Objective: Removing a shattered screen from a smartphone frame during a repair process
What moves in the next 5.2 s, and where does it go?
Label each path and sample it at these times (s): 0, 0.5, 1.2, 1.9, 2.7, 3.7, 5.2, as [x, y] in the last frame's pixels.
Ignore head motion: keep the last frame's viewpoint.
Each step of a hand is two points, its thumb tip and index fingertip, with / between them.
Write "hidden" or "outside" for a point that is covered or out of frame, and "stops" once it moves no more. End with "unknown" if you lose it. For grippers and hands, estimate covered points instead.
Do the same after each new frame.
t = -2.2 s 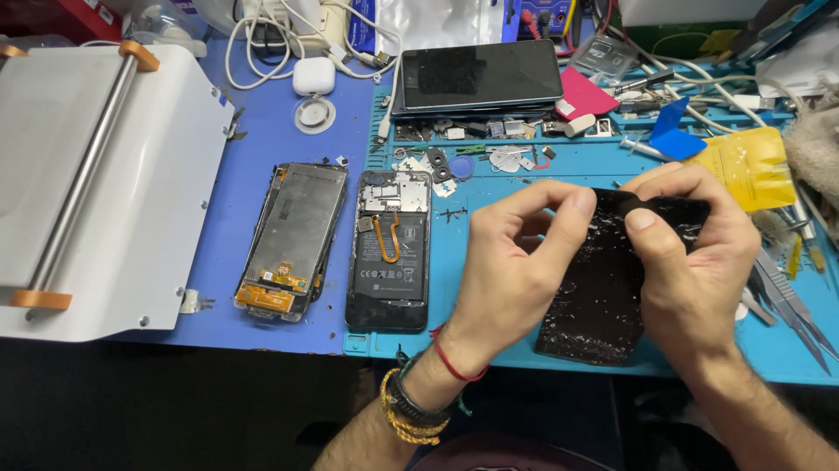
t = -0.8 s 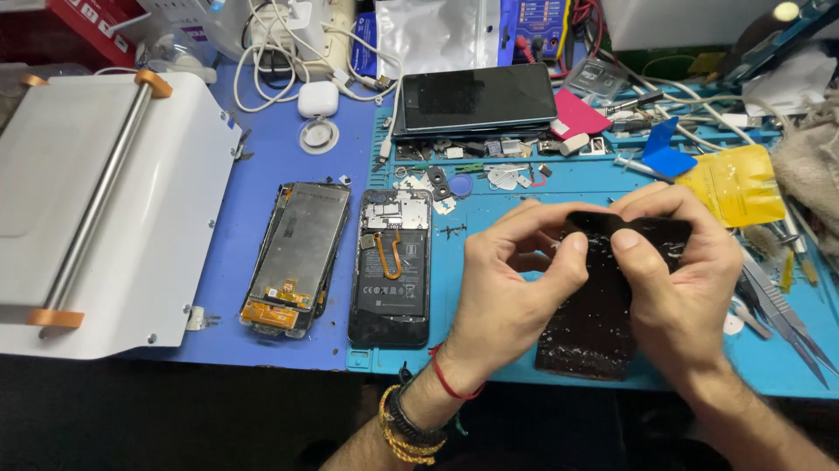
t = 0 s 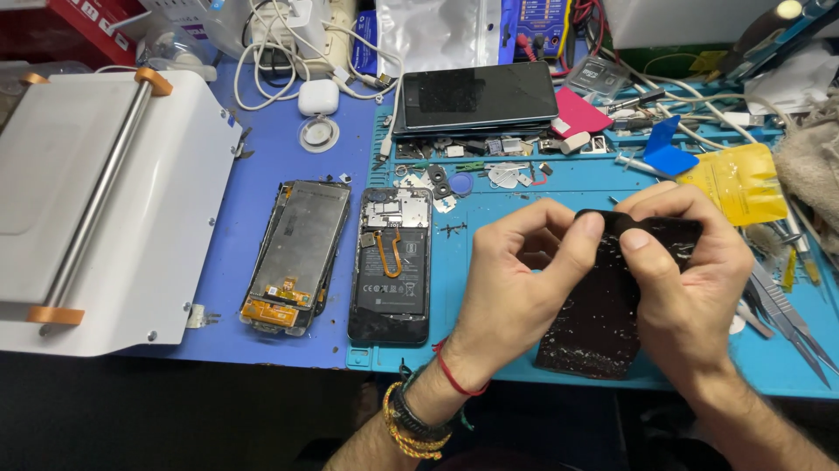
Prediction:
black phone screen panel with white flecks: [607, 290] [601, 290] [596, 291] stops
left hand: [594, 223]/[583, 258] [587, 231]/[589, 249] [560, 228]/[544, 279] [551, 228]/[527, 281] [554, 227]/[529, 281] [554, 228]/[535, 282] [557, 234]/[525, 287]
right hand: [627, 230]/[632, 229] [623, 227]/[625, 225] [591, 226]/[619, 220] [589, 243]/[624, 222] [594, 232]/[623, 223] [598, 242]/[624, 225] [615, 260]/[624, 241]

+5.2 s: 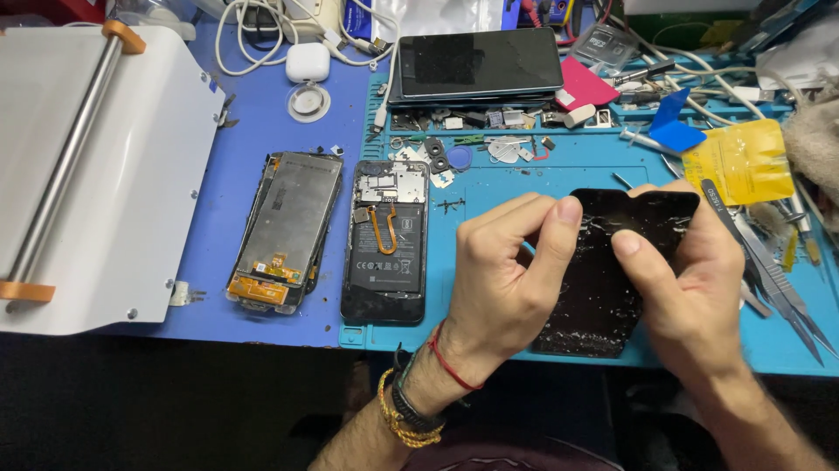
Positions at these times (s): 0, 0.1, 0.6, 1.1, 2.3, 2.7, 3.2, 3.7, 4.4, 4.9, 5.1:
left hand: [572, 204]/[534, 263] [572, 205]/[535, 263] [572, 209]/[540, 264] [571, 209]/[542, 262] [571, 210]/[540, 264] [569, 210]/[542, 264] [574, 211]/[551, 262] stops
right hand: [625, 236]/[634, 217] [637, 235]/[635, 215] [643, 229]/[635, 223] [639, 220]/[623, 213] [649, 203]/[645, 196] [652, 203]/[646, 194] [658, 228]/[664, 199] [666, 217]/[656, 207] [652, 230]/[643, 214] [661, 229]/[652, 212] [651, 210]/[645, 207]

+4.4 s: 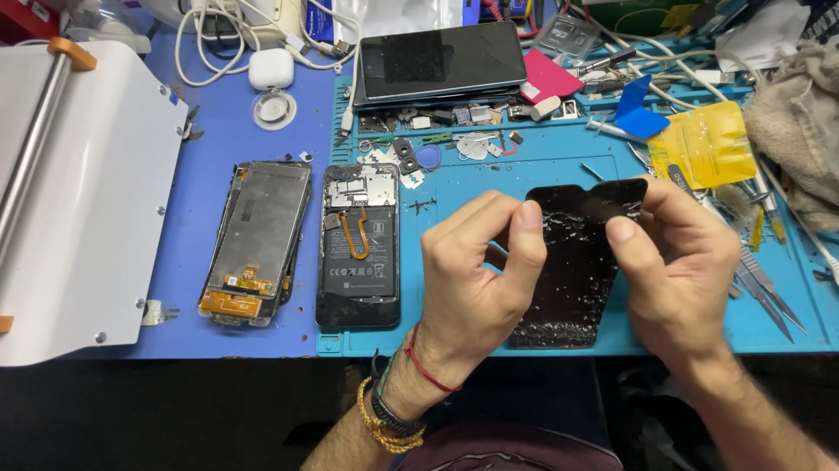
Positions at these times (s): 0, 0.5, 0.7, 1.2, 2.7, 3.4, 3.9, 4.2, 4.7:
right hand: [616, 221]/[608, 205] [622, 220]/[616, 203] [613, 201]/[609, 198] [613, 217]/[616, 196] [615, 192]/[611, 205] [632, 215]/[619, 200] [634, 216]/[621, 199] [613, 223]/[614, 202] [621, 227]/[614, 205]

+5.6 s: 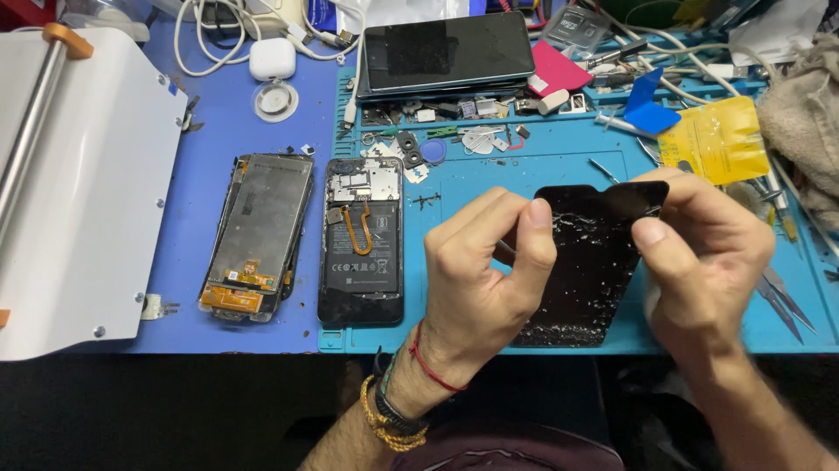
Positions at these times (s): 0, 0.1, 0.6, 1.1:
right hand: [633, 215]/[629, 202] [636, 200]/[626, 204] [641, 193]/[633, 210] [651, 194]/[640, 206]

